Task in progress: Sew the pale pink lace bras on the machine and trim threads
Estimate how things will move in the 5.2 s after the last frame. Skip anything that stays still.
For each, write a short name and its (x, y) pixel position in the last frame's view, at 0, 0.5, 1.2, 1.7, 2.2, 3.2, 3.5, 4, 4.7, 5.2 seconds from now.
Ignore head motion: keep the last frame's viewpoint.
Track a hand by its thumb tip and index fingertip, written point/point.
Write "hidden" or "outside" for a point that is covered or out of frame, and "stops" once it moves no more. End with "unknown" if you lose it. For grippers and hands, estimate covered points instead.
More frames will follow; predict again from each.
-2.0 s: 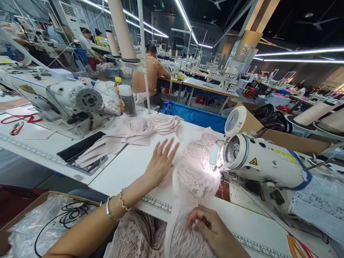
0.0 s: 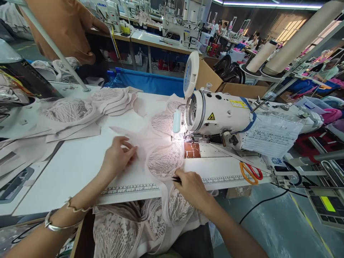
pale pink lace bra: (169, 178) (191, 166) (189, 167) (190, 168) (190, 170) (190, 169) (188, 167) (185, 164) (185, 163) (186, 159)
small black-bladed thread snips: (177, 180) (194, 152) (189, 151) (189, 153) (186, 155) (190, 154) (188, 153) (191, 153) (193, 158) (192, 153)
left hand: (139, 147)/(133, 143) (186, 167)/(191, 157) (186, 160)/(186, 155) (184, 156)/(185, 149) (184, 157)/(185, 148) (181, 159)/(185, 154) (177, 154)/(181, 155) (180, 155)/(179, 154) (183, 158)/(182, 156) (183, 156)/(182, 150)
right hand: (174, 180)/(173, 182) (194, 153)/(194, 156) (189, 148)/(189, 151) (189, 148)/(187, 148) (189, 150)/(184, 143) (192, 150)/(186, 146) (192, 150)/(183, 144) (191, 151)/(189, 152) (198, 157)/(186, 145) (195, 151)/(185, 143)

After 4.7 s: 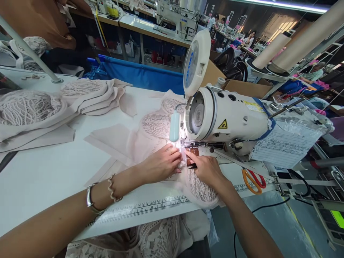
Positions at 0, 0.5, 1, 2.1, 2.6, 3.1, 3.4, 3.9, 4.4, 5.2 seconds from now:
pale pink lace bra: (184, 174) (185, 169) (185, 166) (186, 161) (183, 157) stops
pale pink lace bra: (159, 122) (159, 122) (159, 122) (159, 122) (159, 122) (126, 106) (105, 98) (92, 88) (137, 239) hidden
small black-bladed thread snips: (192, 166) (191, 160) (193, 159) (196, 161) (196, 154) (178, 189) (149, 153) (151, 132) (169, 185) (213, 247)
left hand: (182, 169)/(180, 166) (182, 167)/(180, 158) (183, 167)/(180, 156) (181, 162)/(179, 153) (172, 141)/(173, 140) (90, 63)/(117, 76) (45, 53)/(94, 65) outside/(67, 40) (123, 220)/(134, 215) (152, 249)/outside
right hand: (199, 165)/(184, 151) (195, 158)/(183, 148) (193, 154)/(185, 151) (202, 158)/(186, 153) (198, 152)/(194, 146) (167, 185)/(161, 196) (149, 140)/(146, 157) (151, 122)/(150, 134) (154, 185)/(154, 193) outside/(206, 257)

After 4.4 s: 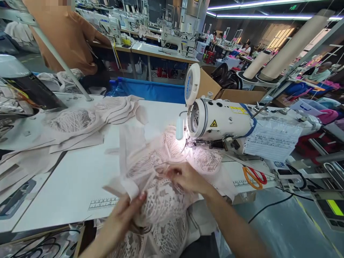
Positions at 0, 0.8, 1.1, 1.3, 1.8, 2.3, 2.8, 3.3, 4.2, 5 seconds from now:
pale pink lace bra: (159, 192) outside outside outside outside (200, 255) outside (186, 256) outside outside
small black-bladed thread snips: (176, 172) (211, 214) (215, 198) (215, 199) (220, 246) (220, 236) (231, 243) (239, 222) (242, 246) (235, 227)
left hand: (143, 198)/(149, 200) (167, 209)/(147, 224) (160, 200)/(155, 210) (160, 202)/(158, 212) (182, 197)/(174, 205) (200, 231)/(202, 225) (180, 217)/(175, 221) (167, 206)/(165, 208) outside/(208, 243) (207, 217)/(200, 230)
right hand: (166, 170)/(165, 179) (206, 241)/(207, 226) (210, 204)/(216, 210) (215, 214)/(215, 211) outside (202, 227)/(201, 239) (216, 246)/(221, 254) (222, 210)/(229, 222) (221, 255)/outside (214, 227)/(218, 220)

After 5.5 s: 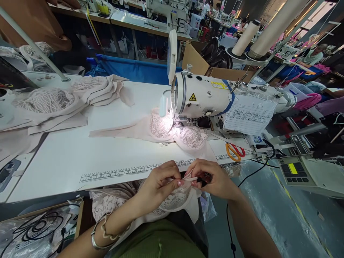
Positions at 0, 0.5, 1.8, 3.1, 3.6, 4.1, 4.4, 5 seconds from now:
pale pink lace bra: (177, 199) (180, 192) (176, 196) (139, 201) (146, 191) stops
small black-bladed thread snips: (203, 179) (207, 174) hidden (178, 187) (205, 146) (197, 135) (194, 130) (185, 137)
left hand: (183, 179)/(179, 188) (181, 179)/(176, 189) (188, 175)/(188, 186) (133, 200)/(128, 209) (165, 164)/(165, 165) (170, 137)/(170, 141) (166, 137)/(168, 141) (162, 134)/(172, 131)
right hand: (190, 185)/(193, 181) (192, 172)/(201, 175) (186, 173)/(190, 167) (180, 186)/(180, 190) (204, 145)/(195, 138) (198, 126)/(197, 124) (191, 128)/(189, 129) (191, 135)/(176, 130)

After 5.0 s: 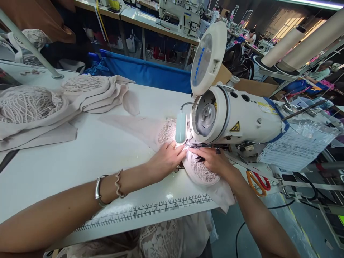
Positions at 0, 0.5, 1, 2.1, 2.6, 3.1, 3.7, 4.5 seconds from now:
pale pink lace bra: (186, 154) (184, 152) (186, 152) (187, 154) (182, 152) (174, 147) (170, 141) (168, 138)
small black-bladed thread snips: (199, 159) (197, 159) (199, 157) (195, 160) (197, 166) stops
left hand: (172, 155)/(184, 152) (174, 146)/(180, 149) (187, 169)/(187, 155) (185, 161)/(191, 157) (183, 157)/(188, 158) (177, 152)/(180, 158) (181, 154)/(177, 159) (181, 156)/(184, 157)
right hand: (206, 157)/(188, 149) (202, 158)/(192, 155) (203, 155)/(190, 149) (200, 158)/(187, 150) (199, 156)/(187, 155) (195, 157)/(186, 158) stops

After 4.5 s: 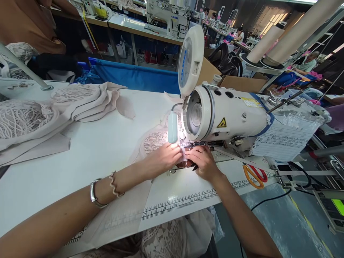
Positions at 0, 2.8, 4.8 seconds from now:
pale pink lace bra: (163, 140) (159, 121) (159, 113)
small black-bladed thread snips: (194, 166) (193, 177) hidden
left hand: (177, 156)/(180, 157) (99, 120)/(99, 118) (166, 121)/(168, 117)
right hand: (192, 156)/(184, 159) (199, 173)/(186, 172) (194, 136)/(194, 136)

